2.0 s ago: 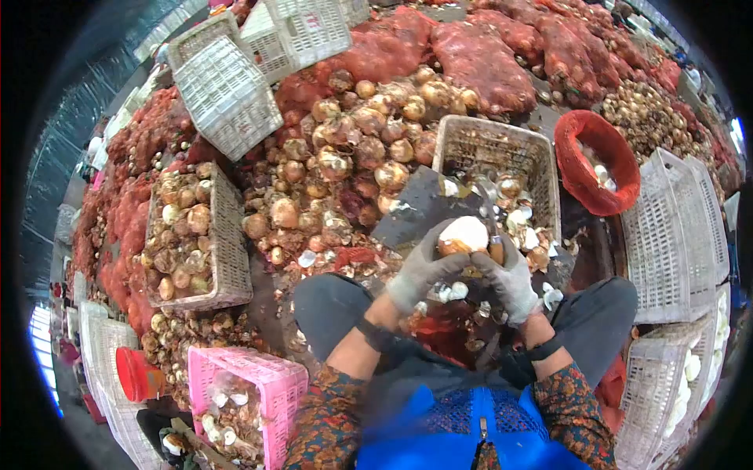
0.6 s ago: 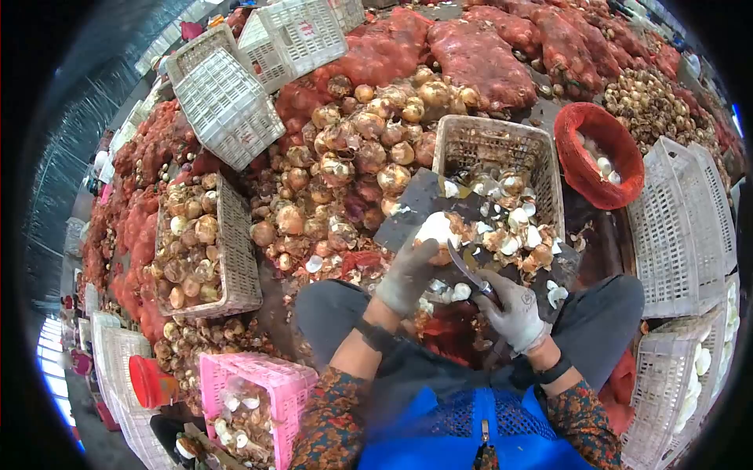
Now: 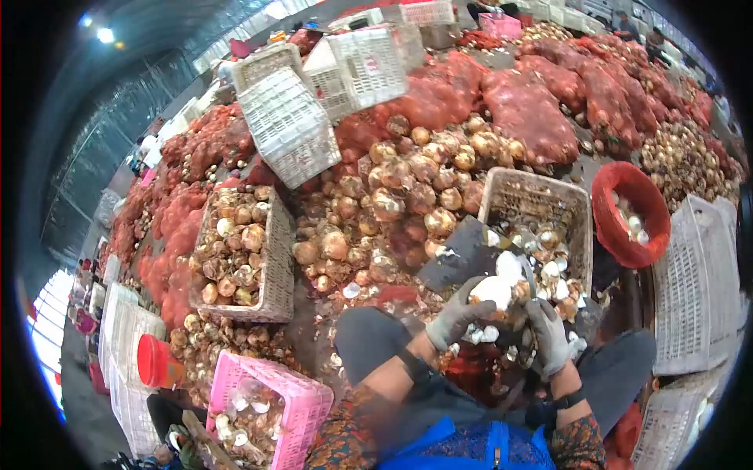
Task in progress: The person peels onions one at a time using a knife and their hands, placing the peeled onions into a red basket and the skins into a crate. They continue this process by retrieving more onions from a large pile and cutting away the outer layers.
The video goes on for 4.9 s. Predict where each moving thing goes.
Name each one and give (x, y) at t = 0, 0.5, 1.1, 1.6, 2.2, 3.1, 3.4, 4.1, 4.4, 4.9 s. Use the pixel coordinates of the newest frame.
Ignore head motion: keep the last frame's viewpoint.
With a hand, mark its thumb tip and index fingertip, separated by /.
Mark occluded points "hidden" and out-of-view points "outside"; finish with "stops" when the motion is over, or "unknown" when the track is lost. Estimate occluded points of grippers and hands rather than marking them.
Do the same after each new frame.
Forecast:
curved knife with wooden handle: (532, 286) (523, 280) (506, 285) (542, 277) (522, 282) (510, 331) (509, 329) (509, 328) (511, 329) (521, 320)
partly peeled white onion: (492, 297) (500, 307) (494, 310) (498, 312) (499, 304) (485, 298) (483, 300) (482, 299) (482, 303) (490, 305)
left hand: (492, 303)/(493, 281) (504, 329)/(510, 285) (500, 320)/(496, 295) (503, 320)/(507, 294) (504, 322)/(503, 279) (493, 312)/(484, 274) (491, 314)/(481, 276) (493, 314)/(483, 279) (493, 316)/(483, 282) (496, 315)/(494, 283)
right hand: (531, 305)/(521, 303) (530, 298)/(513, 294) (512, 313)/(519, 294) (529, 292)/(532, 291) (521, 305)/(511, 302) (513, 353)/(521, 331) (514, 352)/(523, 330) (514, 351)/(521, 331) (514, 345)/(517, 332) (527, 332)/(509, 337)

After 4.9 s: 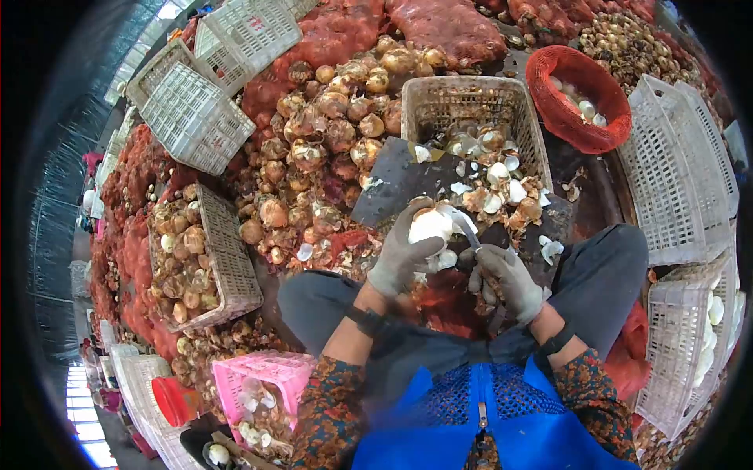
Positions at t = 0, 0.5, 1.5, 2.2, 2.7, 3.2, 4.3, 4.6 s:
curved knife with wooden handle: (473, 240) (458, 230) (472, 229) (466, 261) (485, 216) (470, 245) (457, 250) (449, 247)
partly peeled white onion: (431, 230) (435, 235) (435, 232) (430, 251) (439, 254) (451, 277) (437, 243) (437, 246)
left hand: (438, 242)/(430, 204) (441, 247)/(438, 211) (440, 246)/(438, 207) (439, 273)/(437, 227) (450, 279)/(443, 232) (455, 304)/(461, 241) (447, 258)/(445, 222) (448, 263)/(447, 228)
right hand: (482, 253)/(465, 261) (466, 254)/(466, 224) (480, 248)/(476, 226) (489, 283)/(478, 253) (494, 237)/(483, 222) (466, 257)/(467, 238) (467, 268)/(472, 229) (460, 268)/(463, 228)

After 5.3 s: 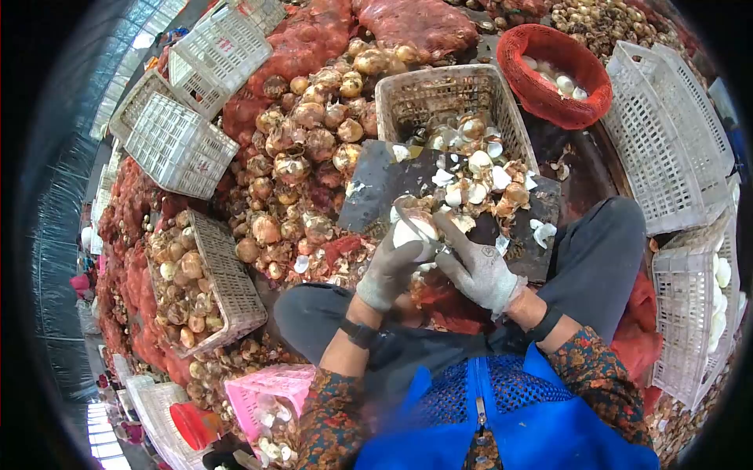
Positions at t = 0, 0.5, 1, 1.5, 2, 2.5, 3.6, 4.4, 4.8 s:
curved knife with wooden handle: (428, 239) (436, 229) (443, 239) (444, 247) (472, 204) (463, 217) (442, 237) (473, 195) (475, 202)
partly peeled white onion: (414, 237) (417, 238) (413, 230) (412, 236) (421, 239) (437, 261) (423, 252) (429, 232) (568, 30)
left hand: (414, 246)/(423, 217) (419, 242)/(430, 218) (419, 242)/(415, 211) (426, 254)/(407, 212) (434, 263)/(411, 210) (446, 284)/(439, 225) (438, 276)/(420, 227) (444, 233)/(452, 204) (499, 17)/(474, 9)
right hand: (442, 260)/(442, 218) (446, 252)/(441, 219) (462, 262)/(451, 234) (461, 264)/(455, 236) (475, 217)/(472, 208) (453, 231)/(459, 222) (459, 251)/(460, 234) (466, 208)/(466, 211) (470, 208)/(470, 215)

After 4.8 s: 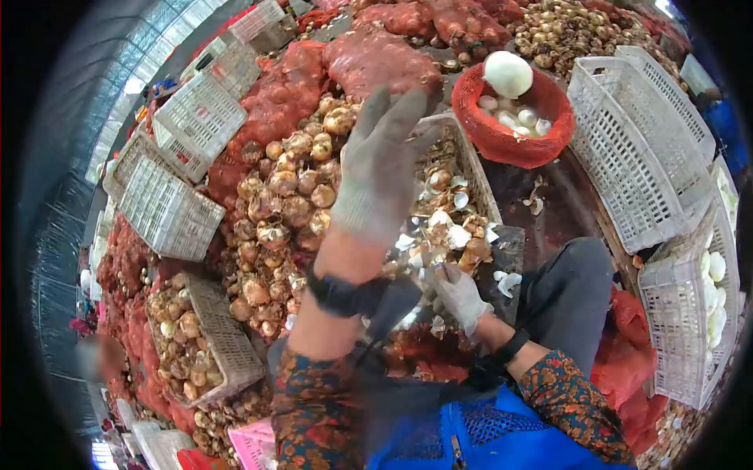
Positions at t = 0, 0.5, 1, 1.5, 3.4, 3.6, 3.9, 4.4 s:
curved knife with wooden handle: (433, 266) (388, 309) (416, 216) (397, 258) hidden hidden hidden hidden
partly peeled white onion: (507, 74) (496, 134) hidden hidden hidden hidden hidden hidden
large brown-skinned onion: (303, 288) (303, 288) (303, 288) (303, 288) (357, 277) (398, 293) (401, 304) (395, 298)
left hand: (402, 107)/(394, 88) (239, 316)/(239, 305) (314, 331)/(313, 323) (301, 314)/(298, 313) (357, 274)/(360, 261) (413, 305)/(380, 281) (423, 325)/(375, 280) (413, 317)/(374, 280)
right hand: (427, 273)/(431, 277) (402, 318)/(399, 300) (414, 232)/(420, 211) (398, 272)/(400, 256) (403, 291)/(406, 260) (428, 291)/(426, 275) (425, 276)/(426, 267) (438, 288)/(442, 269)

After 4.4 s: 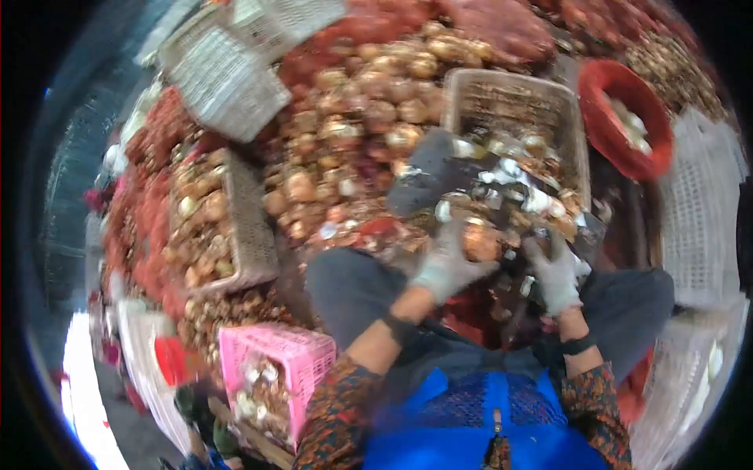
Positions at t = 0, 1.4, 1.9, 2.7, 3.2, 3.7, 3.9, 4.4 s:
curved knife with wooden handle: hidden (500, 255) (502, 256) (528, 240) (553, 199) (525, 215) (524, 224) (484, 249)
large brown-skinned onion: (479, 241) (485, 244) (484, 245) (453, 220) (469, 230) (481, 236) (471, 225) (471, 219)
left hand: (492, 267)/(464, 214) (496, 265)/(480, 211) (495, 267)/(477, 217) (448, 225)/(452, 201) (468, 245)/(464, 208) (492, 261)/(476, 202) (483, 238)/(455, 193) (472, 219)/(443, 189)
right hand: (527, 247)/(534, 230) (502, 277)/(506, 273) (504, 276)/(508, 268) (511, 257)/(515, 256) (532, 214)/(529, 207) (512, 231)/(513, 222) (510, 243)/(513, 232) (484, 267)/(491, 259)

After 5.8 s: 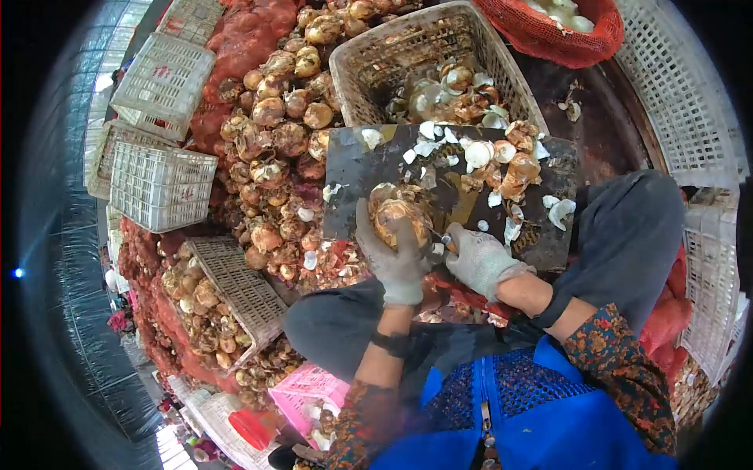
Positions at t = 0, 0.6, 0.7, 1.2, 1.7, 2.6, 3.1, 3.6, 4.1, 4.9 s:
curved knife with wooden handle: (438, 235) (460, 231) (459, 232) (447, 205) (457, 188) (458, 261) (457, 253) (460, 244) (497, 177) (446, 238)
large brown-skinned onion: (401, 222) (400, 230) (399, 232) (403, 231) (408, 228) (414, 237) (419, 232) (421, 230) (427, 242) (413, 248)
left hand: (404, 221)/(362, 203) (388, 228)/(350, 211) (385, 236)/(347, 219) (432, 249)/(369, 219) (431, 247)/(380, 211) (437, 260)/(386, 216) (443, 256)/(390, 210) (442, 255)/(394, 207) (446, 272)/(408, 217) (424, 283)/(413, 222)
right hand: (443, 252)/(452, 240) (463, 252)/(472, 246) (460, 256)/(467, 251) (429, 220)/(439, 220) (435, 209)/(442, 210) (467, 284)/(477, 264) (461, 271)/(476, 259) (471, 262)/(483, 246) (489, 211)/(495, 201) (434, 270)/(446, 220)

